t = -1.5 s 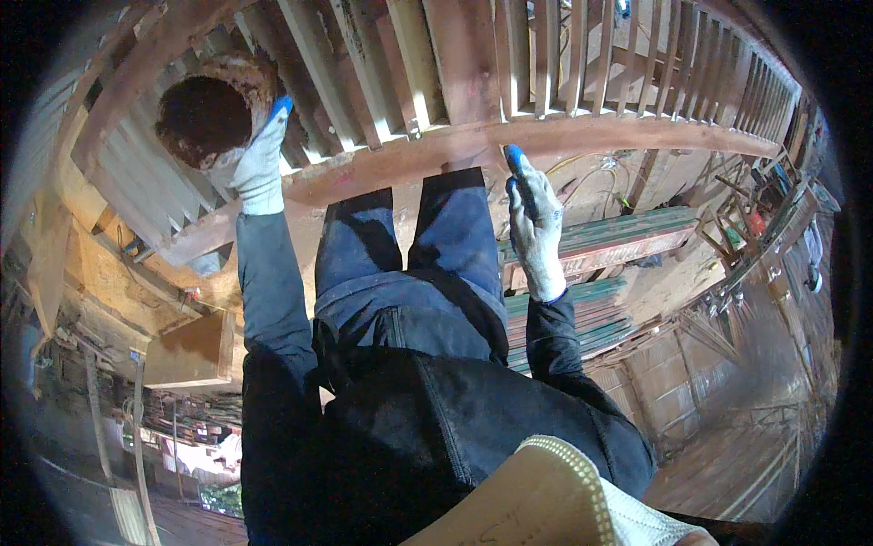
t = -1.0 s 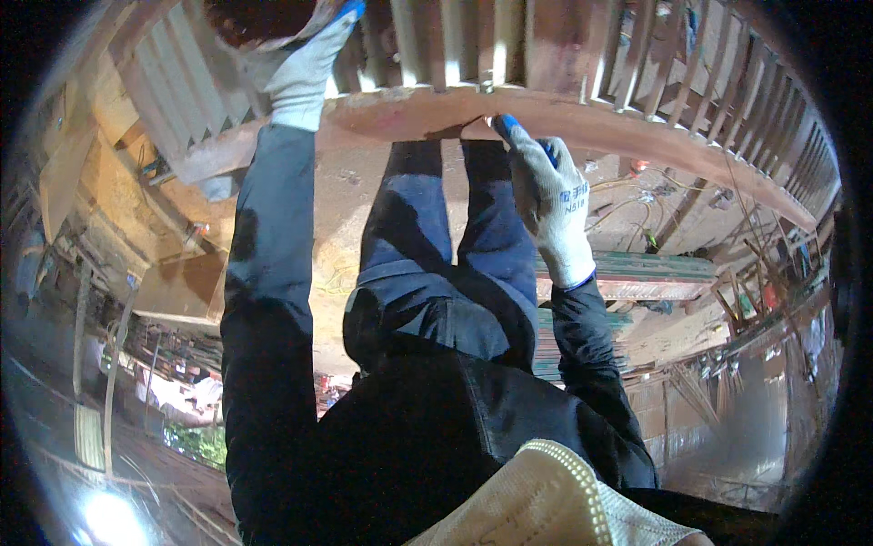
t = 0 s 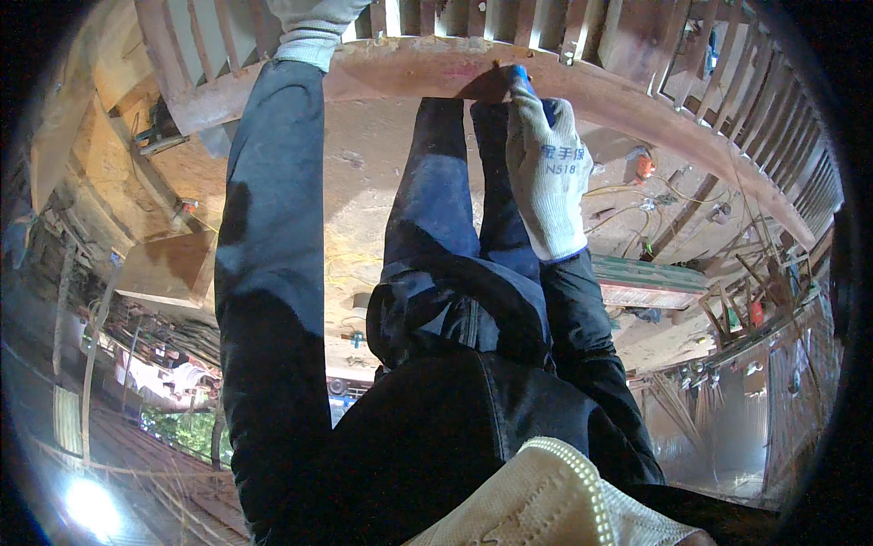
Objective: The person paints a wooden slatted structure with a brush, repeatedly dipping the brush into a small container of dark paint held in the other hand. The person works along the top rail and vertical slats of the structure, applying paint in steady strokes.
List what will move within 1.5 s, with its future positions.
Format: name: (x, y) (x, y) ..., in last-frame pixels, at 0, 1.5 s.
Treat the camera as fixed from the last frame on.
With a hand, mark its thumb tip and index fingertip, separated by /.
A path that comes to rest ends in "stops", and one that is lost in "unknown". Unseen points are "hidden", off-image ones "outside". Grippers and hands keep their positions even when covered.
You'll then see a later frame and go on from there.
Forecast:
small flat brush-like applicator: (501, 71) (568, 68)
right hand: (519, 119)/(516, 79) (576, 112)/(580, 74)

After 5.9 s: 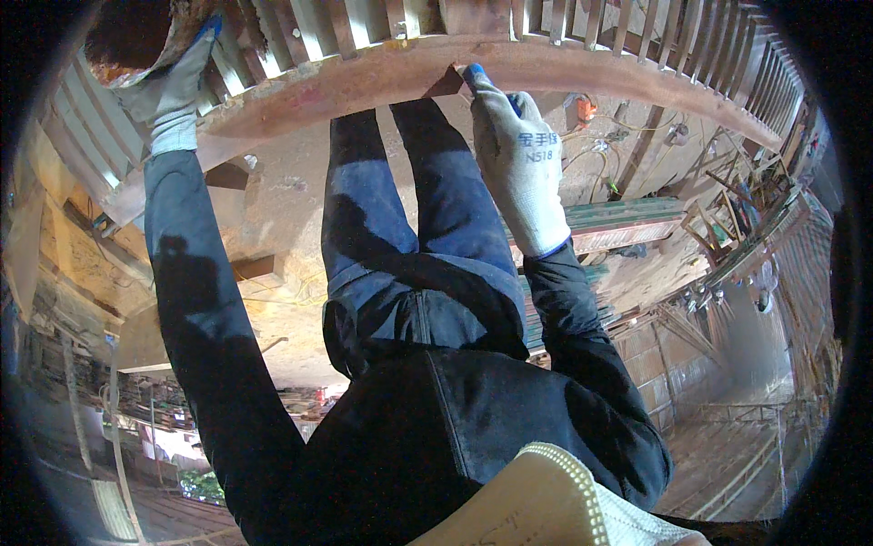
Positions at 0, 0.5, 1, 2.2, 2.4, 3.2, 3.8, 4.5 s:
small flat brush-like applicator: (461, 72) (518, 43) (509, 52) (492, 42) (513, 39) (489, 41) (537, 31) (510, 40)
right hand: (487, 110)/(480, 69) (525, 86)/(522, 65) (527, 91)/(526, 68) (494, 93)/(501, 51) (505, 89)/(518, 43) (500, 87)/(515, 40) (554, 62)/(548, 32) (527, 75)/(526, 48)

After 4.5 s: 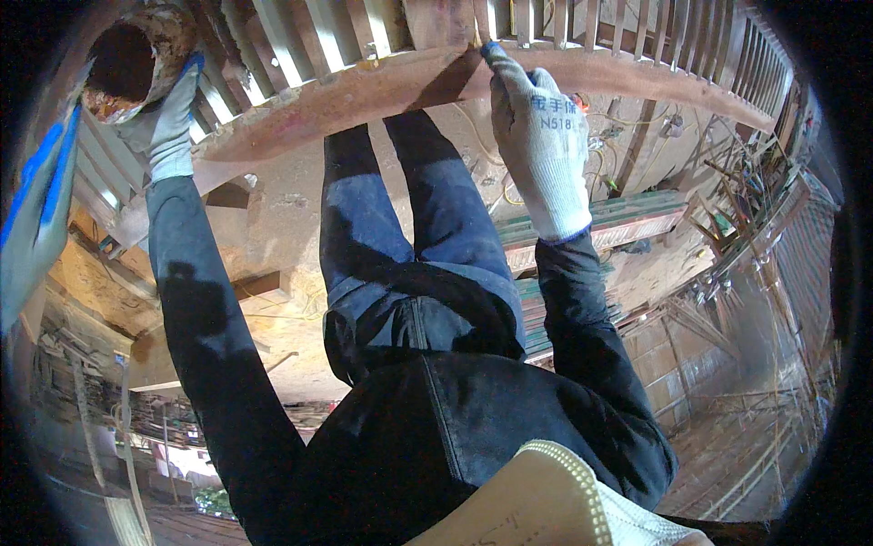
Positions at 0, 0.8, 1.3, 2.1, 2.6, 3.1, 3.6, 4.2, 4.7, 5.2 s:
small round container of brown paint: (134, 63) (143, 62) (140, 59) (138, 63) (139, 68) (172, 61) (162, 71) (165, 68) (161, 73) (146, 75)
small flat brush-like applicator: (480, 48) (476, 56) (468, 63) (472, 29) (446, 65) (461, 54) (465, 20) (469, 26) (474, 24) (445, 7)
left hand: (170, 84)/(191, 61) (168, 79)/(189, 56) (167, 80)/(187, 57) (169, 77)/(191, 54) (168, 76)/(192, 53) (174, 72)/(196, 49) (216, 72)/(225, 65) (217, 66)/(221, 58) (207, 73)/(216, 62) (184, 77)/(196, 63)
right hand: (500, 81)/(497, 54) (490, 96)/(485, 69) (489, 101)/(487, 64) (469, 83)/(481, 34) (461, 102)/(463, 66) (476, 81)/(458, 49) (445, 48)/(478, 26) (434, 44)/(467, 31) (450, 48)/(479, 31) (422, 36)/(454, 19)

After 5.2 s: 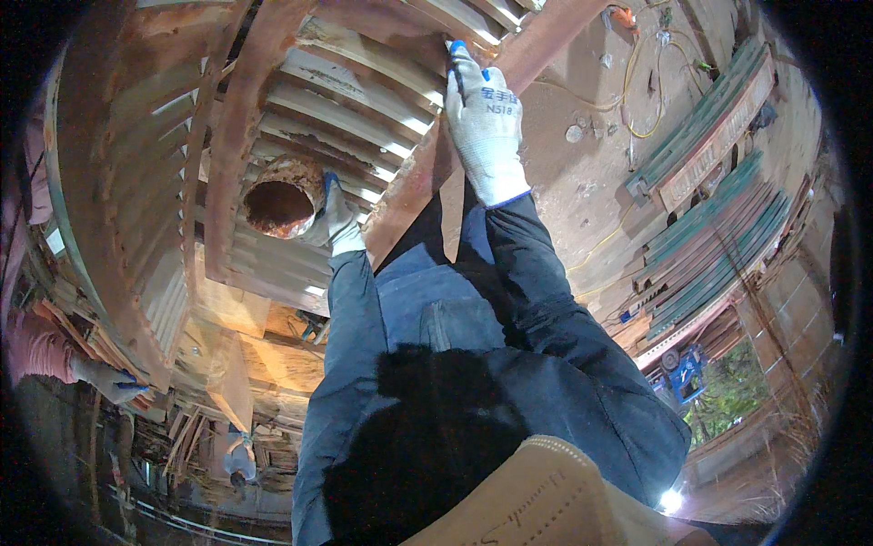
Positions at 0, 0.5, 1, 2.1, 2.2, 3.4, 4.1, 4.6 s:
small flat brush-like applicator: (450, 44) (477, 49) (438, 34) (416, 13) (407, 11) outside (400, 13) (408, 55)
left hand: (315, 186)/(317, 172) (306, 187)/(310, 174) (323, 185)/(312, 175) (324, 186)/(321, 176) (326, 185)/(323, 176) (329, 183)/(330, 175) (326, 181)/(321, 169) (332, 181)/(297, 175)
right hand: (457, 73)/(463, 47) (472, 85)/(479, 58) (450, 63)/(463, 30) (422, 49)/(429, 23) (418, 51)/(426, 25) (399, 42)/(403, 5) (399, 59)/(412, 21) (431, 61)/(410, 49)

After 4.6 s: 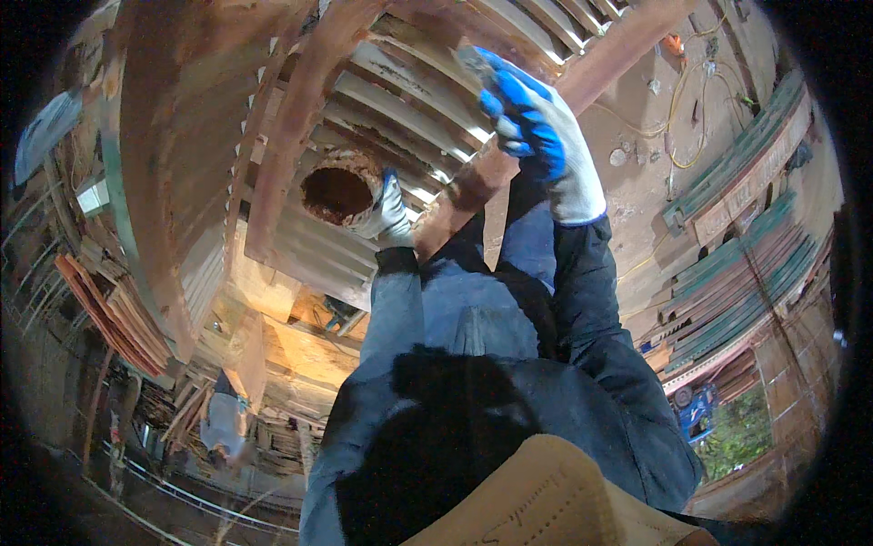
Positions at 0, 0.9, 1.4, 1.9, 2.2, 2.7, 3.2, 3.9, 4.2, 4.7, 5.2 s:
small round container of brown paint: (341, 190) (369, 155) (371, 160) (379, 151) (351, 161) (374, 156) (366, 166) (371, 155) stops
small flat brush-like applicator: (473, 64) (532, 46) outside outside outside outside outside (405, 158) (358, 173) (370, 167) (379, 157)
left hand: (380, 178)/(345, 168) (414, 143)/(327, 168) (410, 147)/(340, 168) (386, 180)/(384, 144) (386, 160)/(392, 139) (396, 159)/(409, 137) (391, 163)/(350, 160) (410, 148)/(330, 170) stops
right hand: (497, 73)/(474, 58) (553, 61)/(538, 45) outside outside outside (470, 33)/(474, 15) (475, 29)/outside (449, 175)/(425, 150) (369, 184)/(350, 172) (376, 170)/(370, 160) (390, 141)/(399, 128)

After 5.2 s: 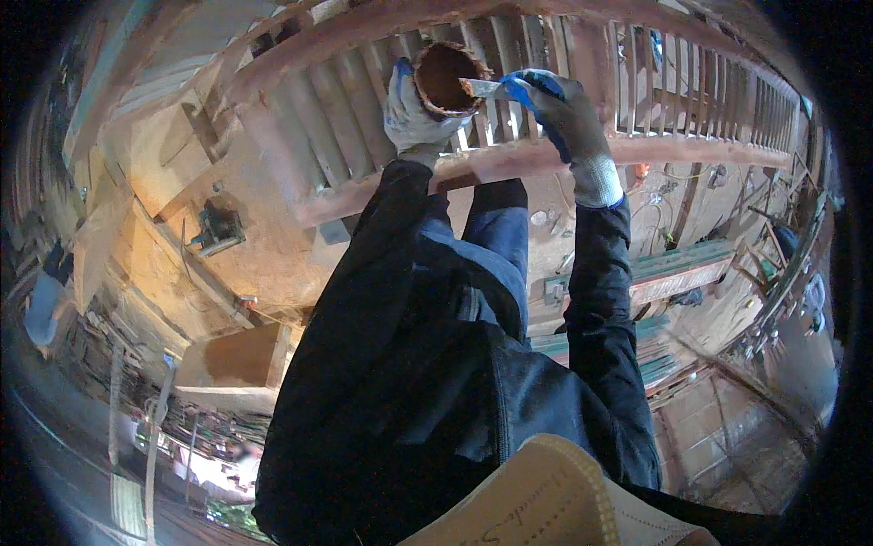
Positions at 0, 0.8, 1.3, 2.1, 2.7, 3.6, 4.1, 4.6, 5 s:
small round container of brown paint: (450, 79) (375, 109) (372, 114) (408, 100) (384, 105) (356, 113) (345, 109) (340, 103) (316, 109)
small flat brush-like applicator: (483, 89) (590, 93) (602, 36) (591, 38) (591, 47) (605, 102) (602, 84) (593, 91) (602, 99)
left hand: (473, 103)/(407, 67) (426, 144)/(387, 106) (421, 139)/(387, 103) (501, 39)/(474, 1) unknown
right hand: (514, 87)/(513, 84) (604, 119)/(588, 104) (591, 67)/(602, 53) (573, 70)/(590, 49) (572, 80)/(593, 60) (593, 120)/(610, 105) (584, 101)/(595, 96) (570, 108)/(594, 98) (585, 114)/(602, 103)

